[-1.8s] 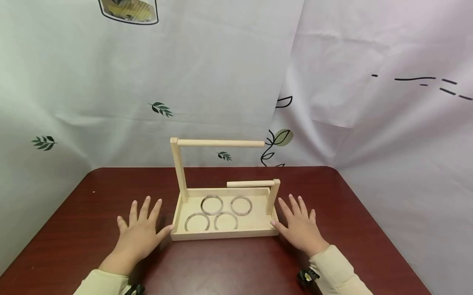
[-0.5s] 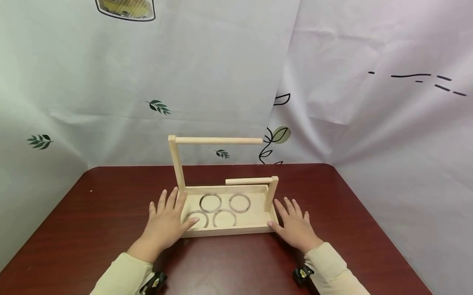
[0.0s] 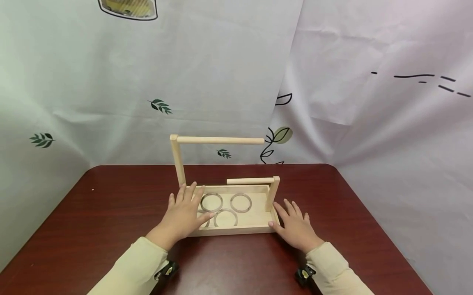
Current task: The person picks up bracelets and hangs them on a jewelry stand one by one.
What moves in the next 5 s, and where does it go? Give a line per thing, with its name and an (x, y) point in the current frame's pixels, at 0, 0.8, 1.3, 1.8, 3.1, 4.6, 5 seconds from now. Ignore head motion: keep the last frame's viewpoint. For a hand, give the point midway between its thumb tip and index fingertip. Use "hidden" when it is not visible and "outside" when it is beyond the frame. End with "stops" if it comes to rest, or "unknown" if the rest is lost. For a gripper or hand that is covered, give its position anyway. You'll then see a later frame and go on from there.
left hand: (204, 201) (224, 197) (232, 199) (240, 200) (243, 207) (236, 216) (236, 207)

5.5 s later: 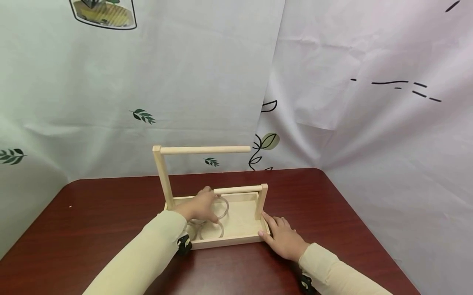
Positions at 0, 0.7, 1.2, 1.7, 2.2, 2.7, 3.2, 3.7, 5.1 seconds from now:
pale translucent bangle bracelet: (219, 207) (209, 204) (199, 206) (202, 201) (214, 197) (224, 195) (231, 195) (237, 193) (253, 192)
left hand: (215, 213) (207, 208) (197, 210) (201, 204) (212, 199) (221, 197) (228, 199) (236, 198) (252, 193)

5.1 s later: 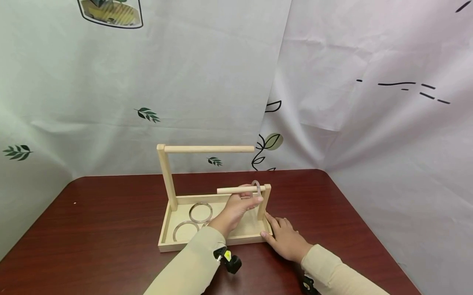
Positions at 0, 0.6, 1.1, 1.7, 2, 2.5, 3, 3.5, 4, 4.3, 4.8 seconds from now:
left hand: (254, 193) (258, 195) (260, 196) (261, 196) (260, 197) (251, 195) (239, 205) (228, 209) (222, 216) (218, 222) (213, 228)

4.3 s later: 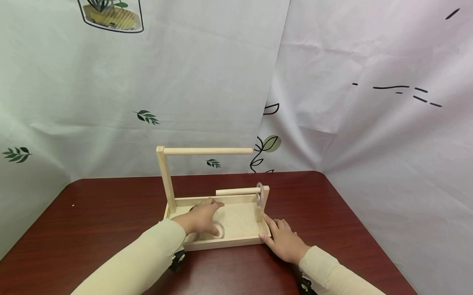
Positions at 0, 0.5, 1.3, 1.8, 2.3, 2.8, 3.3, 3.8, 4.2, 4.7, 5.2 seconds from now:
pale translucent bangle bracelet: (212, 232) (212, 232) (212, 232) (212, 232) (213, 232) (215, 230) (216, 222) (212, 216) (208, 212) (203, 204) (199, 202)
left hand: (217, 223) (212, 229) (208, 231) (210, 234) (208, 233) (209, 234) (210, 225) (206, 218) (203, 213) (198, 206) (195, 204)

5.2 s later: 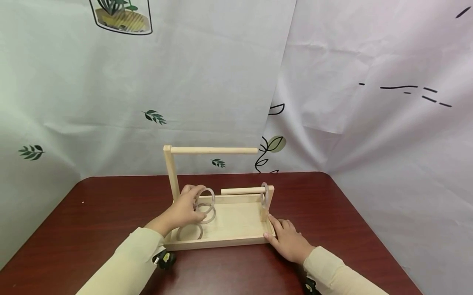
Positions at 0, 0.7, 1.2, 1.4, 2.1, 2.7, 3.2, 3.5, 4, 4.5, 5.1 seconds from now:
pale translucent bangle bracelet: (205, 201) (211, 194) (216, 189) (218, 188) (224, 190) (229, 191) (234, 192) (237, 193) (242, 194) stops
left hand: (200, 203) (208, 197) (213, 191) (215, 190) (221, 192) (227, 194) (232, 195) (235, 198) (240, 199) stops

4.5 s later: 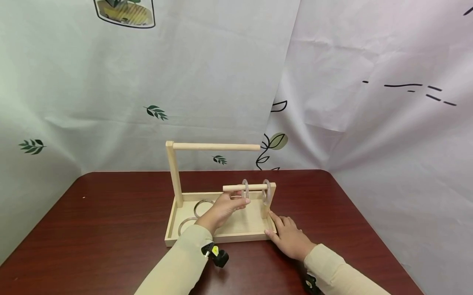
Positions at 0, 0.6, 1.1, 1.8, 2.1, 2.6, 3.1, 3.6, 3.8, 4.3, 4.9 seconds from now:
left hand: (243, 197) (243, 197) (243, 197) (228, 204) (221, 205) (202, 211) (181, 213) (173, 222) (171, 224) stops
right hand: (264, 223) (263, 223) (264, 223) (266, 223) (269, 220) (267, 222) (256, 226) (242, 229) (236, 230) (221, 224) (208, 217)

